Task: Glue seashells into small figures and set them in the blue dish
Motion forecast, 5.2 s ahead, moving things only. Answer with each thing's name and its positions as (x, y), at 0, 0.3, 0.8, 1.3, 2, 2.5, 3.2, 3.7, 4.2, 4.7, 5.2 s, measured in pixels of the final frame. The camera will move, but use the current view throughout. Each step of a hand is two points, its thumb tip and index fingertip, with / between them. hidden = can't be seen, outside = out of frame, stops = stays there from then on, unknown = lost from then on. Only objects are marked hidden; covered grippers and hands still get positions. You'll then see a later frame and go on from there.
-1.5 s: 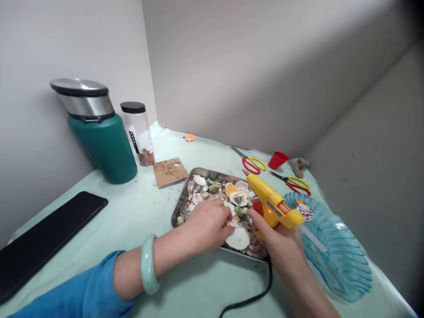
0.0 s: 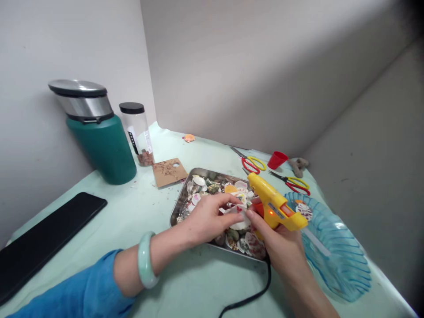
white scallop shell figure: (238, 219) (237, 221) (237, 221) (236, 221) (230, 207) (224, 201) (222, 200) (222, 196) stops
left hand: (243, 215)/(242, 211) (242, 211)/(242, 212) (242, 214)/(243, 213) (242, 211)/(241, 211) (242, 200)/(237, 201) (233, 192)/(228, 195) (229, 188)/(225, 192) (230, 187)/(226, 193) (226, 184)/(224, 192) stops

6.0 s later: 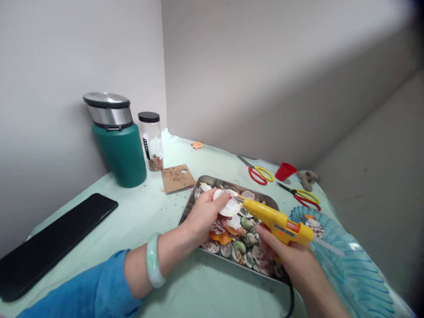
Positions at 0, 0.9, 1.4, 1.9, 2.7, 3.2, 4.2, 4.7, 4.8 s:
white scallop shell figure: (228, 204) (231, 210) (233, 212) (232, 211) (231, 210) (229, 207) (240, 221) (242, 224) (243, 225)
left hand: (236, 193)/(232, 202) (238, 199)/(235, 207) (238, 202)/(237, 208) (238, 201)/(237, 207) (237, 200)/(236, 205) (235, 196)/(232, 205) (249, 210)/(245, 217) (252, 215)/(251, 220) (252, 215)/(252, 220)

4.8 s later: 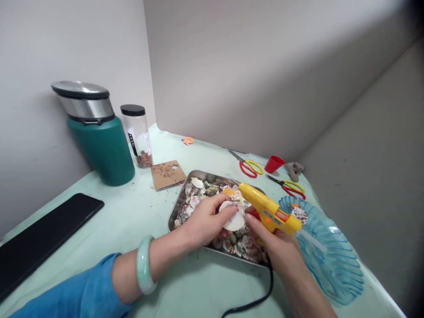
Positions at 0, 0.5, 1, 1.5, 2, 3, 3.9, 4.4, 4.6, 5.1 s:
white scallop shell figure: (232, 216) (232, 218) (233, 219) (235, 219) (234, 219) (231, 223) (234, 224) (233, 224) (232, 225) (236, 223)
left hand: (241, 207)/(241, 212) (242, 206)/(239, 214) (238, 202)/(236, 214) (236, 214)/(239, 215) (239, 214)/(241, 216) (240, 207)/(237, 217) (243, 210)/(237, 214) (240, 215)/(237, 218) (240, 216)/(236, 219) (243, 218)/(242, 213)

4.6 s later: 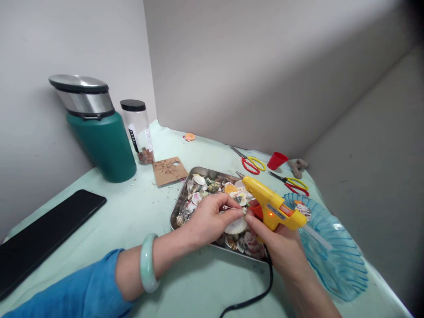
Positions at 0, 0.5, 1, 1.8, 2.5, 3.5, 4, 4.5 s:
yellow hot glue gun: (271, 204) (274, 202) (275, 202) (273, 202) (244, 224) (254, 236) stops
white scallop shell figure: (235, 222) (239, 219) (238, 218) (237, 218) (232, 201) (243, 219) stops
left hand: (243, 213)/(238, 216) (246, 215)/(245, 210) (243, 206)/(241, 211) (243, 205)/(239, 203) (233, 188)/(230, 188) (248, 210)/(246, 206) (245, 210)/(245, 210) (246, 211)/(246, 212)
right hand: (245, 213)/(252, 204) (249, 209)/(255, 203) (251, 209)/(256, 202) (251, 208)/(256, 203) (239, 220)/(242, 209) (254, 215)/(254, 213) (255, 214)/(254, 218) (255, 213)/(255, 222)

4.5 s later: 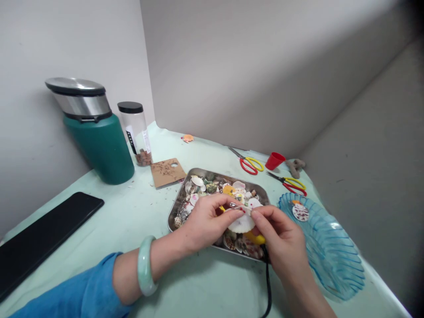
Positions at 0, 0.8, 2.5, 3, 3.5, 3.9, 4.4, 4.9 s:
white scallop shell figure: (241, 219) (241, 221) (241, 230) (243, 236) (241, 232) (242, 235) (242, 233) (245, 237)
left hand: (244, 212)/(243, 213) (240, 208)/(238, 212) (239, 217)/(243, 220) (242, 222)/(245, 223) (239, 221)/(245, 221) (244, 222)/(249, 221) (250, 220)/(248, 223) (247, 225)/(248, 227)
right hand: (253, 214)/(253, 223) (250, 215)/(249, 217) (245, 223)/(244, 227) (247, 230)/(245, 231) (245, 227)/(244, 231) (249, 226)/(248, 228) (251, 225)/(251, 228) (249, 234)/(247, 235)

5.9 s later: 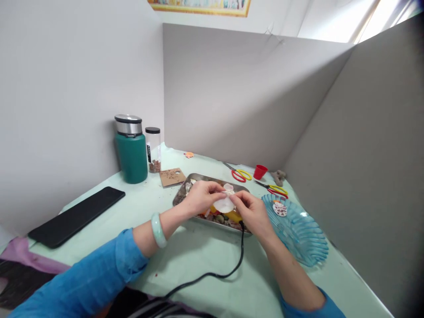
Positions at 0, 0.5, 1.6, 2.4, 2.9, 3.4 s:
white scallop shell figure: (224, 203) (223, 194) stops
left hand: (227, 196)/(226, 196) (227, 186)/(226, 187) (228, 192)/(227, 190) (228, 190)/(228, 190) (228, 186)/(228, 189) (227, 187)/(225, 190)
right hand: (232, 195)/(232, 204) (229, 186)/(229, 196) (231, 189)/(231, 197) (231, 190)/(231, 198) (233, 188)/(231, 195) (228, 190)/(229, 196)

